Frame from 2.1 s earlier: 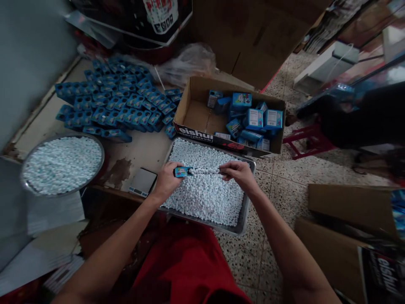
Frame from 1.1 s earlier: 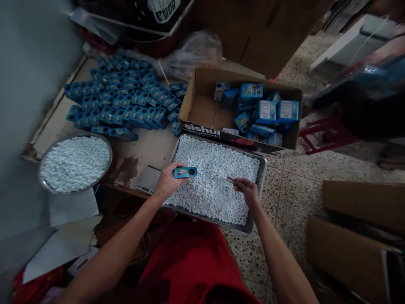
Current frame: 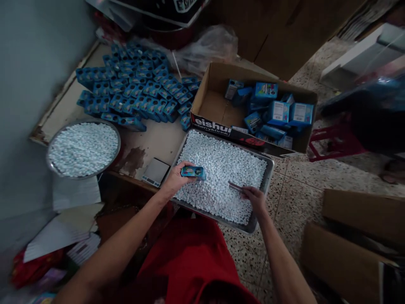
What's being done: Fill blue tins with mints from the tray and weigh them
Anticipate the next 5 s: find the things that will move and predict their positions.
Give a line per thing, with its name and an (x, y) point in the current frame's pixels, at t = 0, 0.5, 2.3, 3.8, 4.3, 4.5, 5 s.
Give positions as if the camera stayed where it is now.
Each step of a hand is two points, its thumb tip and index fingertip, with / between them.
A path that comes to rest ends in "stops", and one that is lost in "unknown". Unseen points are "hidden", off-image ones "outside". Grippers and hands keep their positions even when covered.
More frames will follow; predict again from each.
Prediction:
long metal scoop: (236, 187) (231, 173) (235, 178) (265, 178) (236, 172) (239, 174) (241, 173)
blue mint tin: (193, 172) (199, 169) (155, 132) stops
blue mint tin: (240, 130) (240, 130) hidden (214, 158) (218, 174) (219, 179) (215, 161)
left hand: (197, 179)/(193, 169) (202, 176)/(202, 166) unknown
right hand: (247, 190)/(247, 190) (249, 176)/(245, 174) (242, 182)/(238, 184) (280, 182)/(275, 182) (237, 168)/(234, 169) (247, 173)/(244, 173) (258, 178)/(253, 177)

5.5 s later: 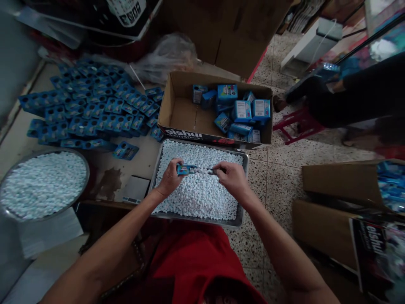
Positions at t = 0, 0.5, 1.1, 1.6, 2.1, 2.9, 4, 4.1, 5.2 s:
long metal scoop: (208, 171) (233, 183) (205, 177) (197, 173) (231, 176) (192, 172) (216, 177) (213, 175) (208, 179)
blue mint tin: (185, 170) (177, 170) (176, 174) (175, 176) (168, 175) (169, 174) (184, 172) (178, 170) (140, 160)
left hand: (186, 173)/(183, 164) (177, 174)/(174, 166) (174, 179)/(173, 170) (173, 180)/(176, 173) (171, 179)/(168, 170) (171, 179)/(172, 170) (186, 178)/(184, 168) (182, 177)/(180, 166) (142, 156)/(136, 151)
right hand: (218, 171)/(212, 171) (243, 183)/(241, 183) (219, 177)/(217, 177) (212, 170)/(204, 170) (237, 176)/(236, 176) (207, 170)/(201, 170) (228, 179)/(228, 178) (228, 177)/(227, 176) (212, 177)/(210, 177)

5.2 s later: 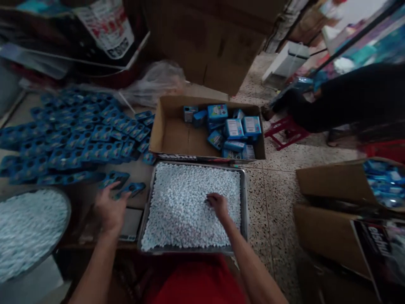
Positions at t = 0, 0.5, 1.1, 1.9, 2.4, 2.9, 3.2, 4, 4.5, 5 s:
long metal scoop: (206, 200) (208, 201) (207, 206) (215, 194) (210, 195) (206, 204) (203, 200) (201, 197) (208, 194) (198, 199)
blue mint tin: (234, 145) (239, 145) (174, 193) (189, 195) (188, 195) (165, 194) (166, 195) (172, 202) (160, 205) (174, 202)
left hand: (133, 187)/(126, 181) (233, 147)/(237, 144) (170, 185)/(169, 187) (190, 208)/(187, 192) (187, 200)/(188, 191) (168, 199)/(165, 189) (163, 201)/(167, 188) (167, 209)/(172, 196) (156, 212)/(159, 199) (170, 209)/(176, 196)
right hand: (211, 198)/(209, 198) (213, 203)/(211, 203) (226, 208)/(224, 207) (221, 190)/(216, 192) (225, 197)/(214, 200) (212, 201)/(211, 203) (216, 198)/(214, 198) (224, 198)/(217, 195) (210, 191)/(209, 191) (215, 196)/(210, 195)

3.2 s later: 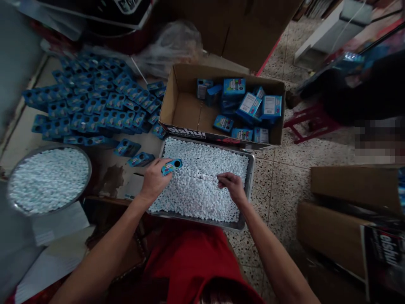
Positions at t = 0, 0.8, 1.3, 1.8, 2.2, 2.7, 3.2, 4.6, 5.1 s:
long metal scoop: (206, 177) (205, 172) (212, 173) (202, 173) (229, 173) (199, 177) (204, 177) (208, 177) (196, 180)
blue mint tin: (171, 166) (177, 173) (166, 174) (179, 174) (180, 172) (167, 177) (182, 177) stops
left hand: (168, 171)/(173, 160) (172, 179)/(177, 168) (162, 180)/(166, 169) (174, 179)/(181, 168) (175, 179)/(180, 168) (164, 183)/(168, 173) (177, 183)/(184, 172) (177, 183)/(185, 174) (175, 182)/(181, 173)
right hand: (219, 177)/(218, 177) (227, 174)/(221, 172) (215, 171)/(213, 171) (218, 172)/(214, 171) (242, 177)/(237, 175) (213, 176)/(211, 176) (223, 175)/(214, 175) (225, 176)/(222, 174) (213, 182)/(203, 182)

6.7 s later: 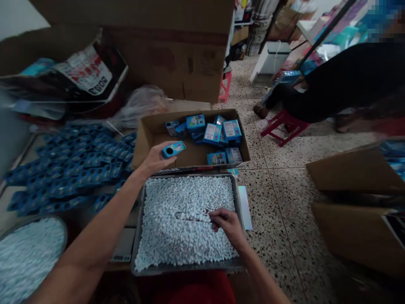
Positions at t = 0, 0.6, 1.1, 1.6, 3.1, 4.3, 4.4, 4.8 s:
long metal scoop: (195, 217) (180, 206) (204, 207) (199, 196) (190, 208) (191, 209) (191, 209) (168, 213)
blue mint tin: (173, 149) (167, 202) (167, 209) (157, 212) (147, 218) (151, 216) (147, 217) (153, 216)
left hand: (178, 159)/(179, 146) (166, 214)/(164, 189) (169, 220)/(160, 199) (166, 216)/(152, 204) (145, 223)/(141, 215) (149, 223)/(142, 215) (146, 223)/(139, 215) (148, 224)/(145, 215)
right hand: (211, 217)/(210, 217) (195, 200)/(194, 201) (221, 210)/(215, 208) (203, 196)/(203, 197) (199, 205)/(200, 204) unknown

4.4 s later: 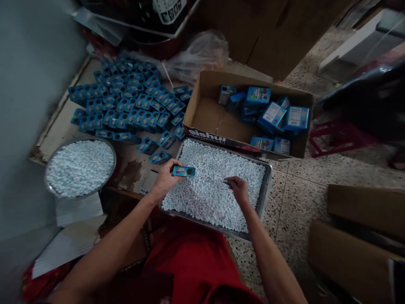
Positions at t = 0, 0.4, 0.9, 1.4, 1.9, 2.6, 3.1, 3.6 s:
long metal scoop: (221, 180) (212, 175) (212, 176) (230, 182) (200, 177) (230, 189) (242, 185) (222, 173)
blue mint tin: (184, 171) (189, 172) (187, 172) (182, 172) (179, 175) (115, 149) (131, 145) (131, 145)
blue mint tin: (273, 116) (273, 116) (273, 116) (273, 116) (273, 116) (273, 116) (273, 116) (260, 116)
left hand: (186, 175)/(181, 167) (187, 177)/(187, 169) (188, 178)/(183, 168) (183, 178)/(177, 168) (177, 181)/(176, 172) (119, 153)/(105, 146) unknown
right hand: (227, 181)/(225, 180) (227, 176)/(222, 175) (235, 180)/(229, 178) (238, 184)/(234, 183) (214, 177)/(207, 176) (240, 195)/(238, 193) (251, 193)/(247, 191) (230, 178)/(226, 179)

